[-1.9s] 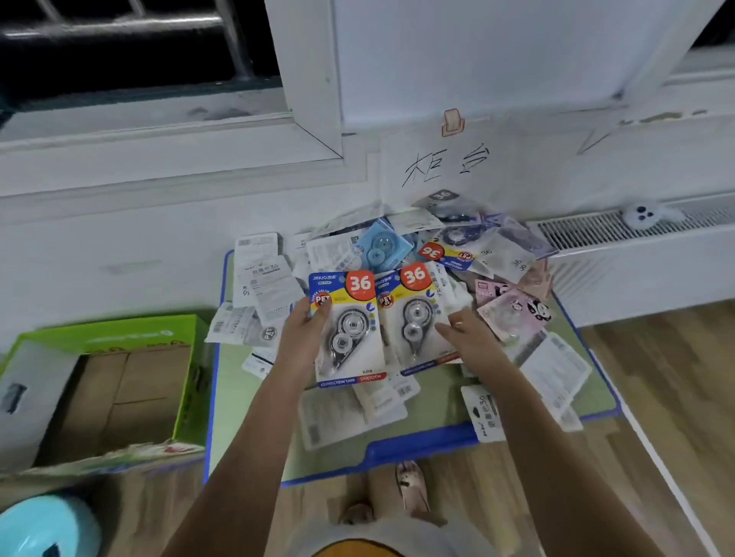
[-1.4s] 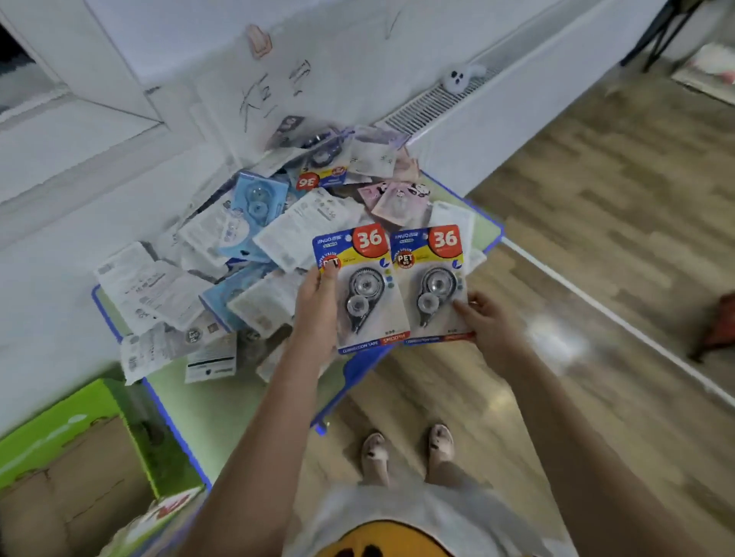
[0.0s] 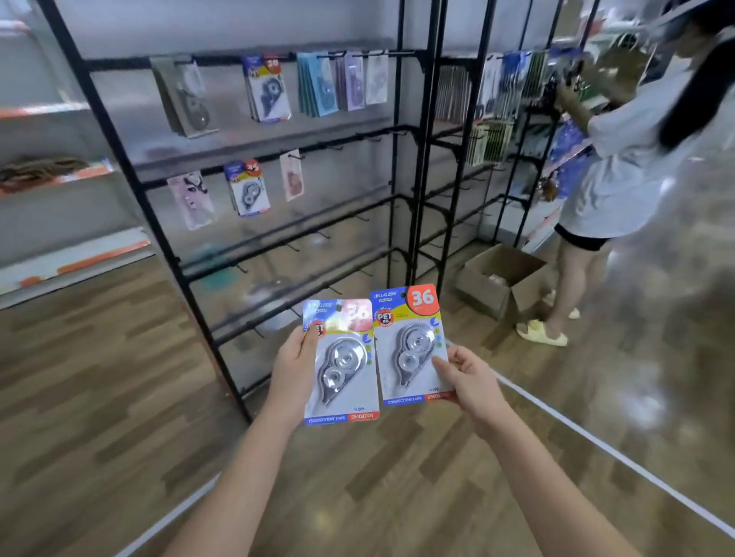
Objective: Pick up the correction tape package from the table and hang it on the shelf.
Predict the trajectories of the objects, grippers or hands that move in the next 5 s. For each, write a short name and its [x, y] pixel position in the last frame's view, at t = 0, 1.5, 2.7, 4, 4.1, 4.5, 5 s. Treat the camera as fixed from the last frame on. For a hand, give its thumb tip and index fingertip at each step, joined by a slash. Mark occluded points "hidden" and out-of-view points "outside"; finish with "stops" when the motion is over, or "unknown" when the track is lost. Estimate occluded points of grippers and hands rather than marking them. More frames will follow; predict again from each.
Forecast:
red, yellow and blue correction tape package: [341, 362] [284, 181] [263, 190] hidden hidden hidden hidden
red, yellow and blue correction tape package: [411, 346] [328, 167] [319, 210] [258, 191] stops
left hand: [319, 325]/[333, 333] [265, 169]/[271, 166] [244, 180]/[251, 180] [234, 220]/[229, 223] [236, 221]/[230, 224] [257, 232]/[248, 233] [305, 277]/[295, 283]
right hand: [432, 359]/[432, 363] [340, 166]/[335, 184] [328, 214]/[326, 215] [272, 194]/[270, 195] [269, 192]/[268, 193] [285, 223]/[284, 225] [310, 270]/[304, 277]

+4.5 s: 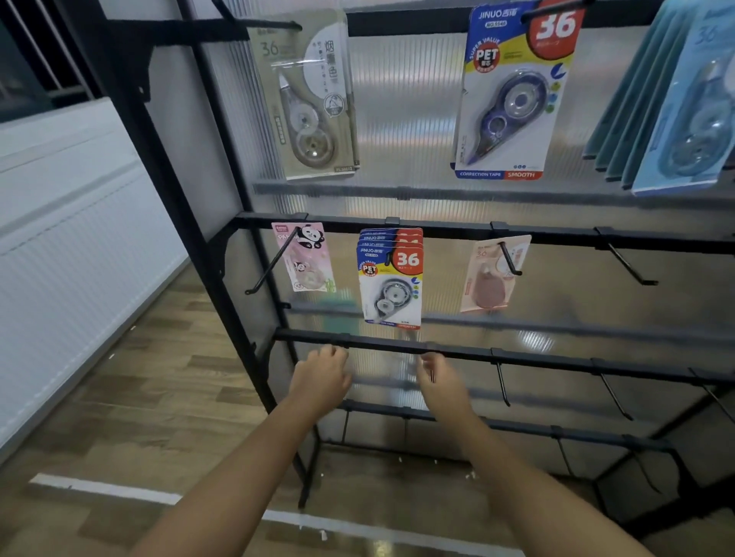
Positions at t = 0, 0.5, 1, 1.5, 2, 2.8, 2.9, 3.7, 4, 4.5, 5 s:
left hand: [351, 362]/[345, 348] outside/[304, 551] unknown
right hand: [415, 365]/[418, 358] [350, 547]/[346, 529] unknown

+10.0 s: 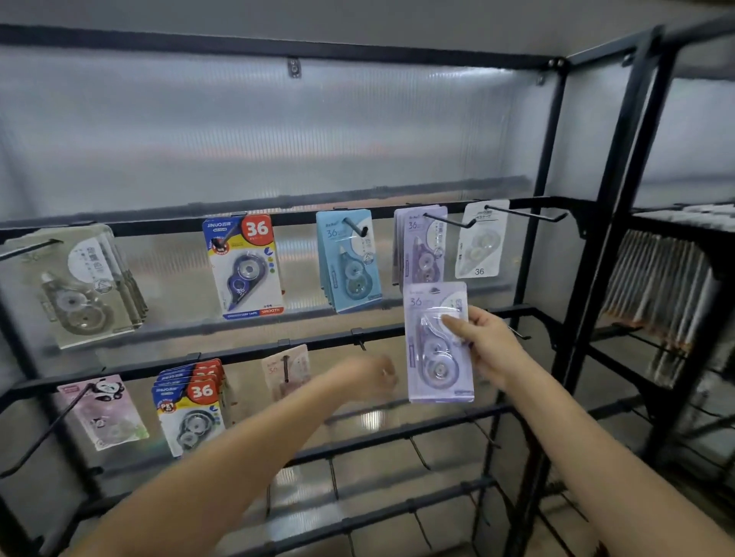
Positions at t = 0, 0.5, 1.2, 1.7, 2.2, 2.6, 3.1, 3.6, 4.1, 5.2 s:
purple correction tape package: [439, 342] [467, 281] [454, 269] [430, 254] stops
left hand: [396, 373]/[393, 371] [407, 317]/[399, 314] [408, 320]/[399, 322] [392, 324]/[388, 329] [365, 383]/[363, 362] [244, 496]/[235, 465] unknown
right hand: [441, 319]/[436, 315] [474, 259]/[467, 251] [453, 252]/[453, 252] [440, 258]/[448, 254] [417, 371]/[416, 346] [304, 460]/[297, 427] unknown

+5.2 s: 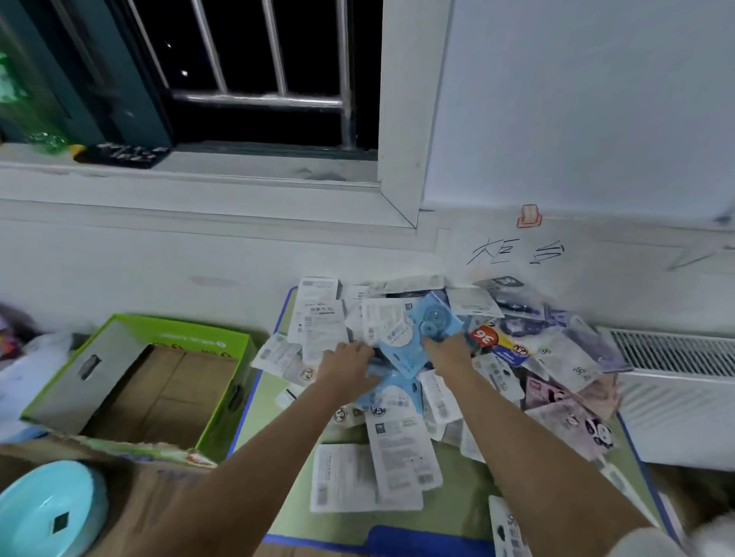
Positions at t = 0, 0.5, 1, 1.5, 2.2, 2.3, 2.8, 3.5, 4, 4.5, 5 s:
light blue correction tape package: [385, 390] [379, 393] [351, 390] [335, 370] [345, 375] [362, 377] [525, 527] hidden hidden hidden hidden
light blue correction tape package: [420, 333] [424, 340] [433, 354] [417, 359] [426, 383] [442, 401] outside hidden hidden hidden hidden
left hand: [378, 373]/[369, 350] [376, 382]/[365, 355] [358, 393]/[352, 365] [343, 376]/[348, 363] [354, 379]/[358, 370] [369, 382]/[375, 371] [528, 550]/[547, 540] unknown
right hand: [419, 337]/[435, 344] [424, 333]/[458, 335] [427, 347]/[445, 338] [437, 334]/[442, 332] [430, 417]/[451, 411] [442, 437]/[477, 423] outside unknown

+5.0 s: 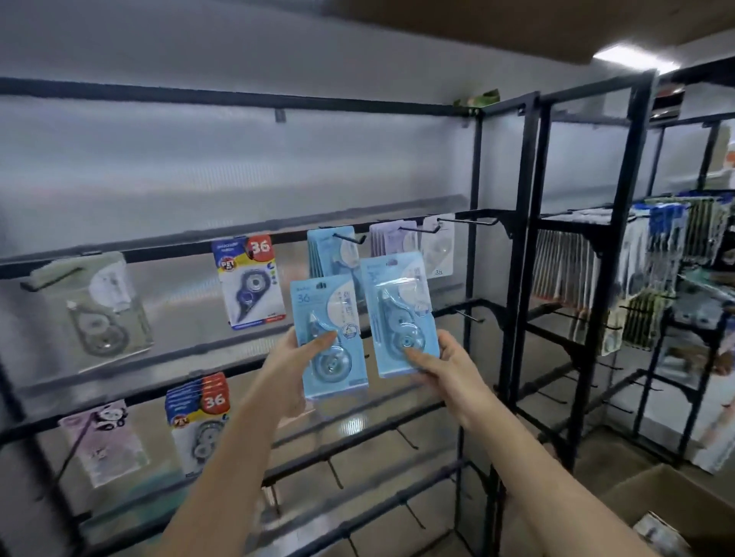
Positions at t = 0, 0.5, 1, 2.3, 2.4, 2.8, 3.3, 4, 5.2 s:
light blue correction tape package: [328, 335] [299, 301] [317, 302] [329, 277] [326, 276] [326, 276] hidden hidden hidden
light blue correction tape package: [400, 314] [372, 285] [351, 271] hidden hidden hidden hidden hidden hidden
left hand: [336, 336]/[333, 327] [316, 288]/[311, 278] [347, 284]/[335, 273] [363, 281]/[340, 288] [354, 307]/[327, 308] [142, 535]/[94, 523] unknown
right hand: [403, 351]/[409, 335] [380, 314]/[383, 300] [349, 294]/[351, 288] [380, 338]/[372, 334] [365, 340]/[359, 339] [195, 474]/[178, 468] unknown

